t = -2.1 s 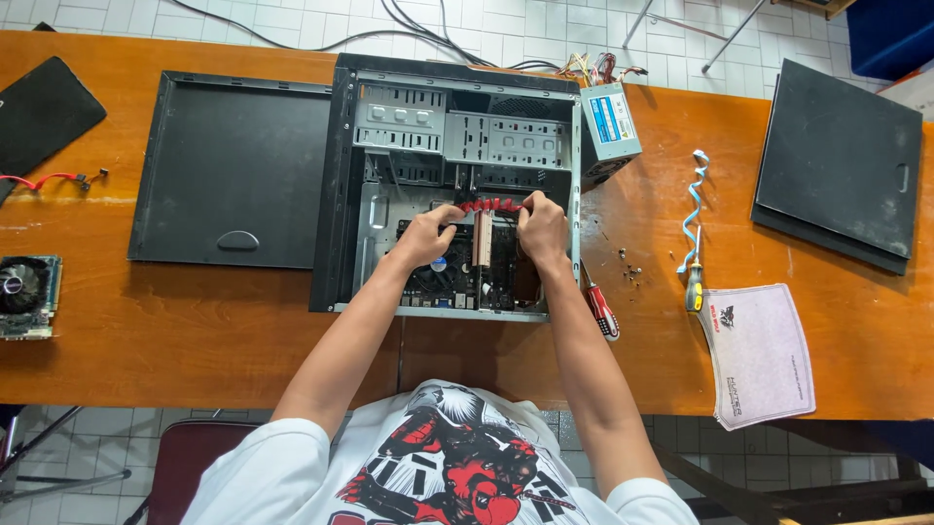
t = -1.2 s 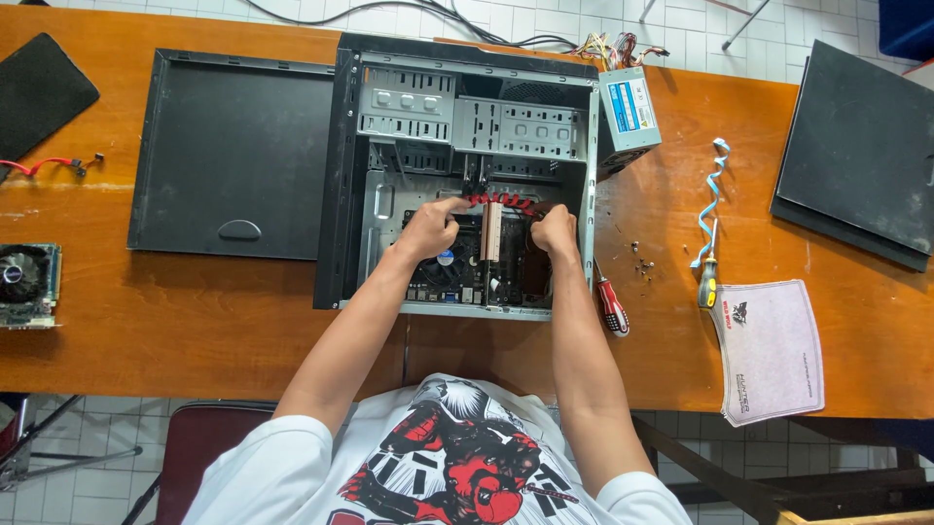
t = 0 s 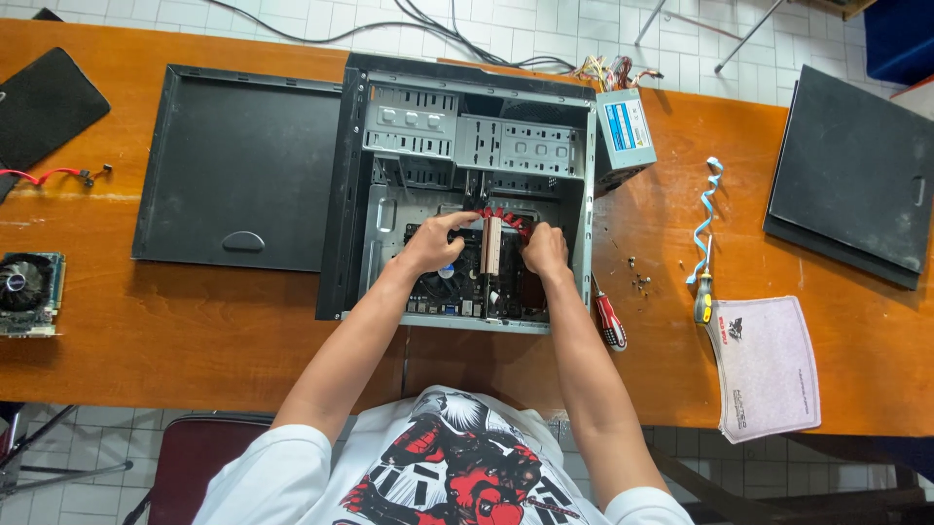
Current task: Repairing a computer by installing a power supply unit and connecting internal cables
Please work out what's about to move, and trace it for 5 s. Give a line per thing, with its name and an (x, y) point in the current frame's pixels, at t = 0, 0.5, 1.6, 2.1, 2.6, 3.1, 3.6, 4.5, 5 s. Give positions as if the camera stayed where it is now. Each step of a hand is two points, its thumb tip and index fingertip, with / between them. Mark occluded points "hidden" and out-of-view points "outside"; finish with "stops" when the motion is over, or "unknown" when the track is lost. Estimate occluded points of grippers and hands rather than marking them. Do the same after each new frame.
right hand: (533, 248)/(536, 246) (533, 246)/(534, 243) (507, 231)/(510, 220) (503, 217)/(509, 213) (499, 215)/(508, 219) (505, 218)/(514, 223) (504, 218)/(505, 213) (506, 222)/(504, 213) (505, 227)/(507, 216)

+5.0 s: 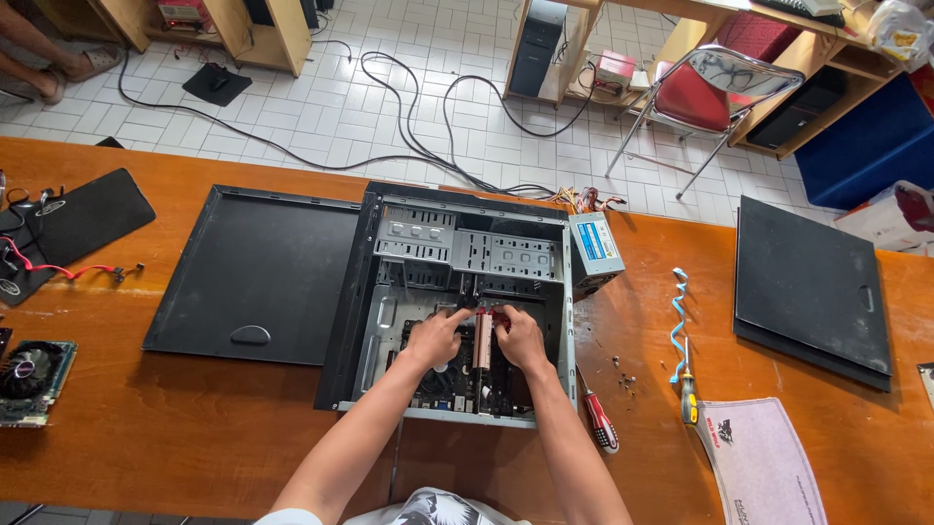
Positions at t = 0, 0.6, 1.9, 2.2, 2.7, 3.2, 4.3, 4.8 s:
left hand: (456, 335)/(469, 315) (458, 343)/(473, 316) (422, 360)/(425, 359) (420, 359)/(427, 361) (421, 359)/(427, 358) (427, 363)/(425, 360) (419, 358)/(418, 358) (419, 358)/(420, 359)
right hand: (496, 324)/(497, 314) (498, 331)/(502, 313) (662, 383)/(660, 380) (627, 410)/(634, 406) (576, 419)/(594, 416) (623, 405)/(636, 401) (630, 392)/(633, 387) (626, 392)/(632, 394)

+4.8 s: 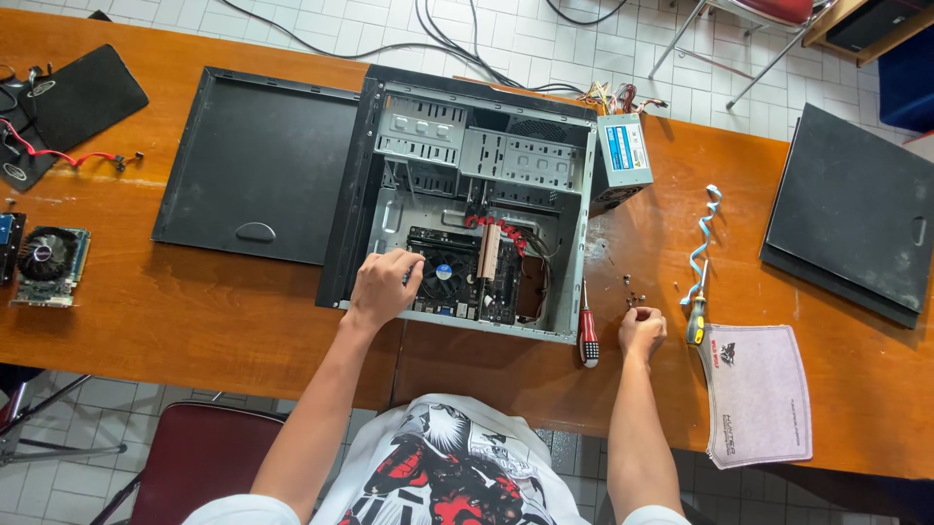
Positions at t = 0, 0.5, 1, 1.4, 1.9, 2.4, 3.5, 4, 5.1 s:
grey power supply unit with blue label: (620, 160) (620, 160) (620, 160) (620, 160) (620, 160) (621, 158) (679, 88) (513, 155) (454, 275)
left hand: (423, 263)/(424, 264) (423, 265)/(425, 265) (425, 268)/(427, 268) (428, 267)/(430, 266) (428, 272)/(433, 266) (433, 280)/(436, 278) (449, 264)/(458, 252) (437, 194)/(427, 141) (394, 277)/(413, 238)
right hand: (634, 310)/(639, 312) (632, 319)/(638, 315) (674, 303)/(675, 301) (623, 238)/(625, 233) (558, 240)/(583, 216) (596, 174)/(646, 148) (658, 91)/(748, 81) (548, 176)/(585, 141) (628, 103)/(606, 104)

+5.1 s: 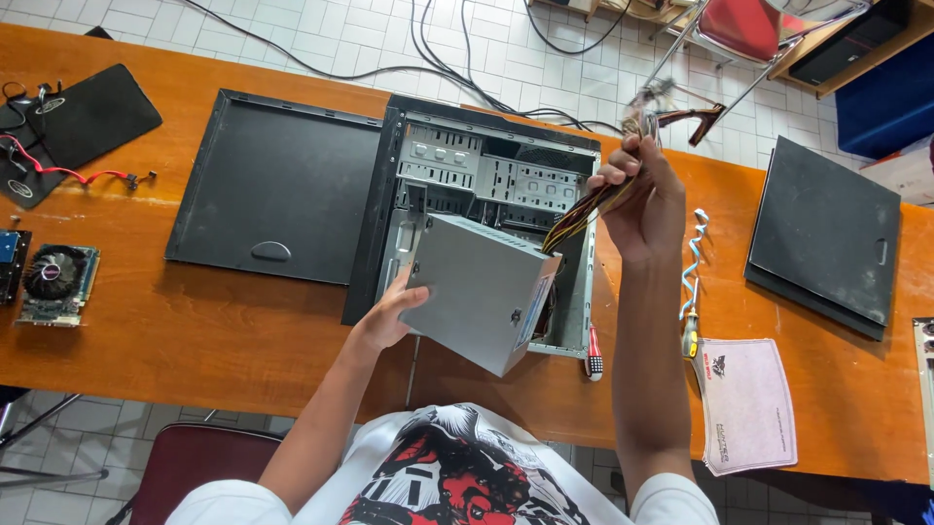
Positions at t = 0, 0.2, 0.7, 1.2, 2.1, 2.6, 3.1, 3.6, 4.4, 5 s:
grey power supply unit with blue label: (482, 292) (473, 299) (457, 291) (438, 274) (457, 263) (431, 266) (410, 274) (399, 273) (392, 276) (388, 285)
left hand: (425, 294)/(438, 257) (412, 298)/(431, 274) (405, 277)/(415, 288) (389, 251)/(400, 271) (412, 259)/(427, 265) (372, 267)/(349, 233) (382, 263)/(356, 238) (385, 272)/(358, 235) stops
right hand: (651, 140)/(631, 141) (673, 136)/(654, 142) (653, 169)/(619, 186) (564, 234)/(551, 244) (501, 240)/(506, 220) (445, 242)/(465, 228) (389, 252)/(423, 237) (381, 253)/(410, 239) (396, 252)/(398, 241) (392, 263)/(393, 249)

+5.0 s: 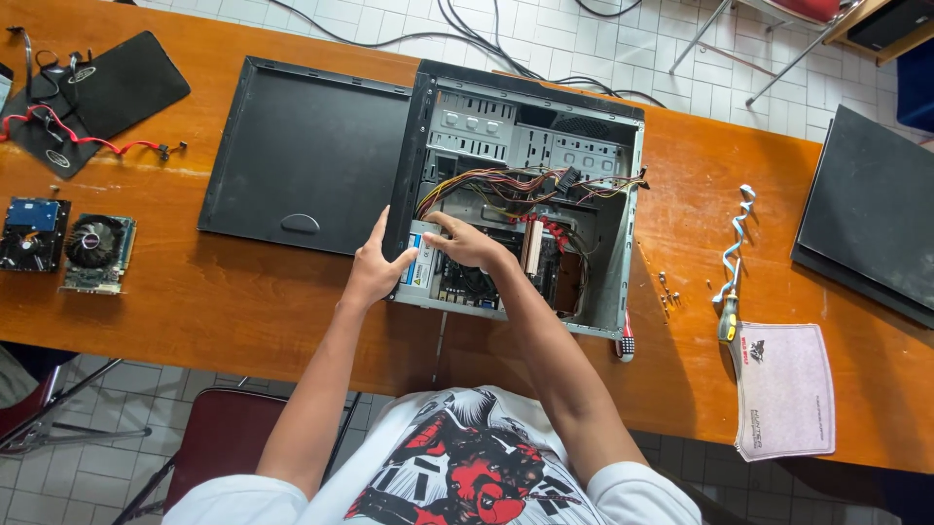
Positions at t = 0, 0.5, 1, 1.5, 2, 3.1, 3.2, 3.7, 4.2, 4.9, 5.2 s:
grey power supply unit with blue label: (420, 258) (421, 259) (420, 261) (423, 259) (424, 259) (435, 243) (440, 238) (446, 235) stops
open computer case: (514, 201) (514, 201) (514, 201) (514, 201) (514, 201) (528, 189) (530, 184) (531, 178) (530, 177) (533, 173) (537, 172)
left hand: (415, 249)/(389, 205) (429, 304)/(425, 263) (414, 305)/(423, 272) (417, 306)/(426, 273) (417, 311)/(427, 269) (435, 296)/(440, 251) (440, 290)/(445, 246) (447, 287)/(450, 243) (455, 288)/(449, 243) stops
right hand: (424, 236)/(425, 222) (421, 243)/(424, 224) (420, 241)/(423, 220) (421, 242)/(424, 222) (422, 246)/(423, 220) (528, 307)/(528, 301) (533, 301)/(534, 293) (602, 290)/(604, 289) (616, 331)/(625, 328) (653, 273)/(662, 267) (654, 271)/(655, 271)

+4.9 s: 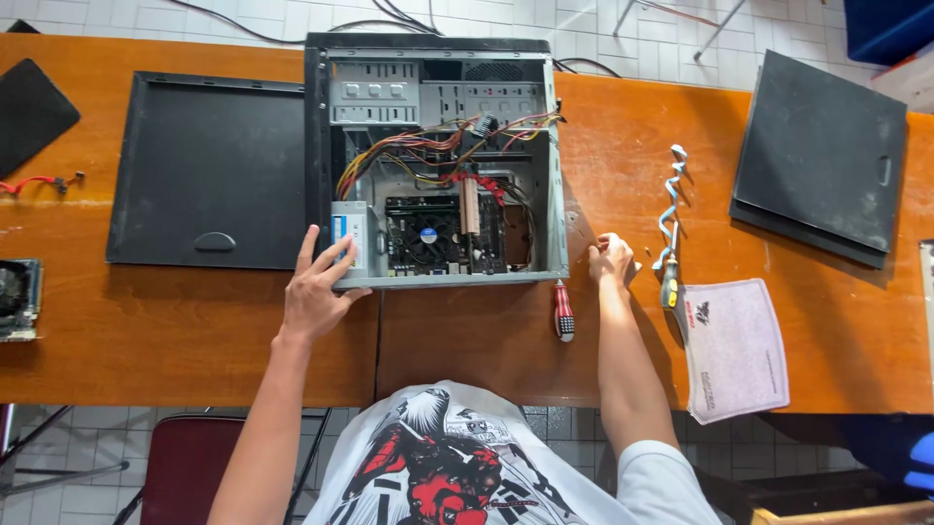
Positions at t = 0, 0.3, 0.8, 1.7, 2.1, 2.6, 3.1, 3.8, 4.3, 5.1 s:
right hand: (590, 247)/(598, 240) (591, 245)/(594, 244) (586, 250)/(590, 250) (611, 288)/(621, 278) (612, 270)/(617, 259) (617, 272)/(616, 267) (618, 286)/(621, 281) (612, 268)/(612, 267) (606, 264)/(607, 268) (523, 276)/(513, 279)

